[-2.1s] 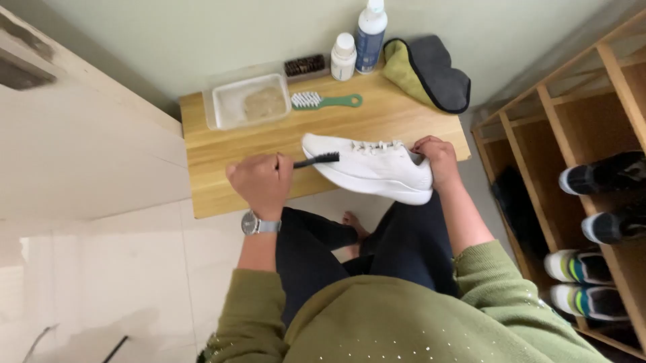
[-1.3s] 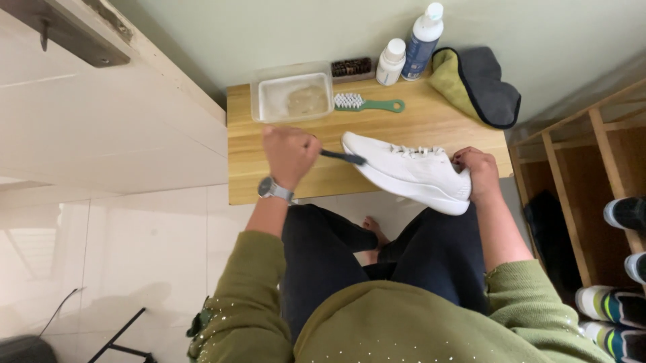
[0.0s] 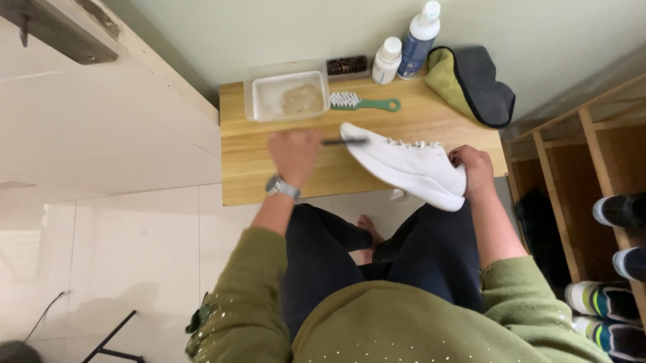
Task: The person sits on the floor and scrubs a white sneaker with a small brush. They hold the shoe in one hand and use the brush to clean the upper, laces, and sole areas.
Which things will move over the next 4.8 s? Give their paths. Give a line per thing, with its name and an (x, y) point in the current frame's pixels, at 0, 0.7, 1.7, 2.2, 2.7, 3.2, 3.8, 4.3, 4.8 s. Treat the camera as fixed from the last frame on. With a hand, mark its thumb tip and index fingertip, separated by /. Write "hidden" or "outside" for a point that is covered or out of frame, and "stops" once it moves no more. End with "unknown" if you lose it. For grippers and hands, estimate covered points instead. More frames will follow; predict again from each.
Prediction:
white sneaker: (407, 168) (405, 172) (405, 172) (401, 164) (403, 162) (402, 161) (407, 157) (404, 152) (403, 151)
small black brush: (329, 142) (322, 144) (344, 172) (383, 189) (368, 167) (396, 172) (423, 177) (441, 187) (422, 181)
left hand: (316, 134)/(309, 152) (305, 138)/(301, 159) (322, 156)/(316, 171) (368, 174)/(361, 191) (341, 155)/(343, 174) (380, 153)/(373, 165) (411, 162)/(402, 166) (425, 168)/(420, 175) (404, 162)/(399, 178)

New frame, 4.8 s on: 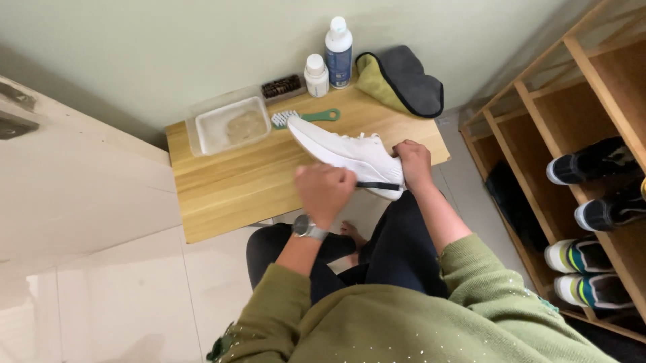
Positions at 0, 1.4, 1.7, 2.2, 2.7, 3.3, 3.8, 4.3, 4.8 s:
white sneaker: (351, 157) (359, 135) (352, 168) (343, 181) (334, 180) (330, 180) stops
small black brush: (362, 185) (448, 184) (457, 189) (402, 202) (420, 195) (401, 193) (403, 189) (396, 189) (393, 186)
left hand: (341, 170)/(341, 186) (384, 193)/(388, 169) (402, 203)/(409, 174) (356, 195)/(343, 175) (346, 199)/(334, 174) (350, 200)/(328, 178) (351, 196)/(322, 174) (357, 197)/(327, 173) (362, 198)/(331, 174)
right hand: (396, 150)/(393, 156) (441, 185)/(428, 180) (458, 189)/(435, 184) (405, 202)/(403, 194) (420, 196)/(416, 185) (407, 195)/(402, 192) (408, 188)/(403, 183) (398, 189)/(396, 185) (397, 184)/(393, 183)

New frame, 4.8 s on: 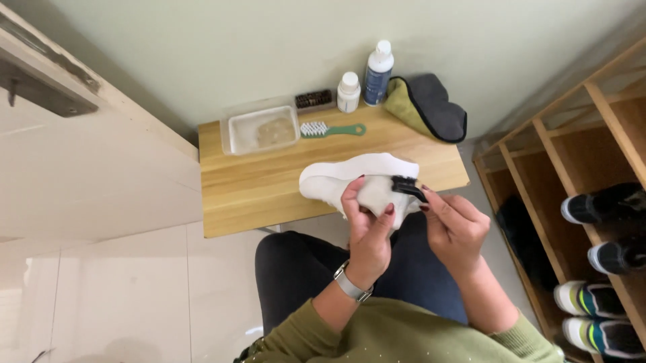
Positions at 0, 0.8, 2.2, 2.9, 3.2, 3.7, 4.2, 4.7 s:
white sneaker: (360, 184) (354, 188) (373, 193) (375, 188) (376, 193) (372, 196) (347, 159) (348, 169)
small black brush: (423, 198) (428, 203) (391, 227) (398, 218) (414, 204) (421, 182) (419, 189) (421, 190)
left hand: (392, 206)/(362, 181) (391, 212)/(357, 185) (357, 217)/(354, 192) (359, 213)/(359, 189) (364, 223)/(363, 196) (357, 224)/(358, 198) (339, 208)/(349, 182) (317, 189)/(319, 176)
right hand: (427, 196)/(424, 194) (430, 205)/(431, 209) (384, 229)/(399, 230) (391, 216)/(405, 220) (400, 207)/(411, 210) (412, 183)/(420, 187) (400, 188)/(413, 191) (401, 187)/(410, 196)

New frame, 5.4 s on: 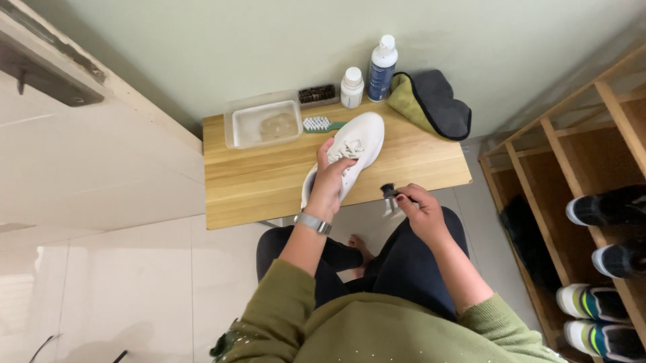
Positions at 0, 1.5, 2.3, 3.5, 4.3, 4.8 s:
white sneaker: (345, 159) (367, 168) (375, 168) stops
small black brush: (406, 197) (433, 178) (428, 182) (418, 171) (441, 167) (430, 184)
left hand: (355, 162)/(330, 139) (376, 161)/(367, 142) (387, 167)/(375, 147) (368, 155)/(372, 134) stops
right hand: (397, 194)/(393, 197) (419, 173)/(414, 174) (400, 184)/(407, 185) (412, 165)/(419, 177) (438, 163)/(443, 174) (414, 173)/(419, 179)

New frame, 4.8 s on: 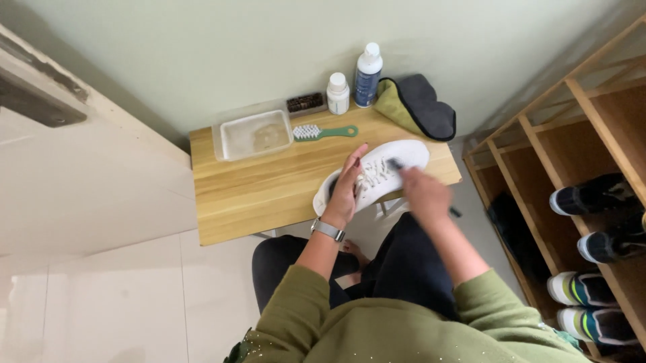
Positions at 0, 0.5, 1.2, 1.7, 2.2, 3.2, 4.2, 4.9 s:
small black brush: (422, 187) (409, 183) (404, 185) (403, 187) (406, 182) (431, 192) (447, 183) (425, 177)
left hand: (359, 163)/(365, 144) (361, 161)/(366, 142) (367, 162)/(370, 145) (362, 159)/(368, 142) (354, 159)/(366, 142) (365, 162)/(366, 143) (362, 231)/(320, 187) (369, 205)/(340, 185)
right hand: (406, 177)/(412, 182) (401, 180)/(405, 188) (395, 183)/(402, 191) (399, 183)/(400, 187) (406, 175)/(405, 189) (412, 179)/(417, 185) (444, 183)/(440, 184) (401, 187)/(406, 185)

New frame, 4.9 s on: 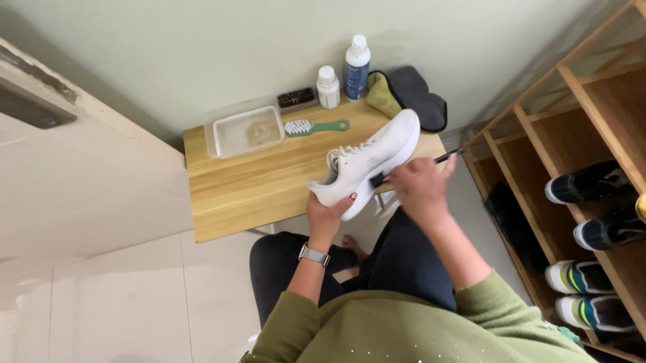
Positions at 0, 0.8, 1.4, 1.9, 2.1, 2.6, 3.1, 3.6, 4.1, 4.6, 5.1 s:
small black brush: (414, 166) (428, 162) (433, 159) (419, 165) (409, 174) (415, 169) (429, 159) (421, 179) (406, 188) (417, 185) (439, 163)
left hand: (358, 196)/(331, 178) (371, 197)/(334, 174) (373, 199)/(336, 173) (366, 196)/(333, 174) (366, 197)/(332, 175) (374, 201)/(338, 177) (377, 204)/(342, 175) (365, 201)/(333, 180) (364, 200)/(332, 179) (367, 206)/(338, 173) (358, 208)/(336, 171)
right hand: (391, 178)/(396, 175) (402, 170)/(406, 174) (413, 164)/(413, 169) (391, 171)/(395, 174) (387, 173)/(388, 178) (401, 167)/(398, 171) (413, 152)/(414, 160) (401, 180)/(399, 182) (385, 185)/(387, 191) (399, 176)/(400, 182) (423, 154)/(419, 160)

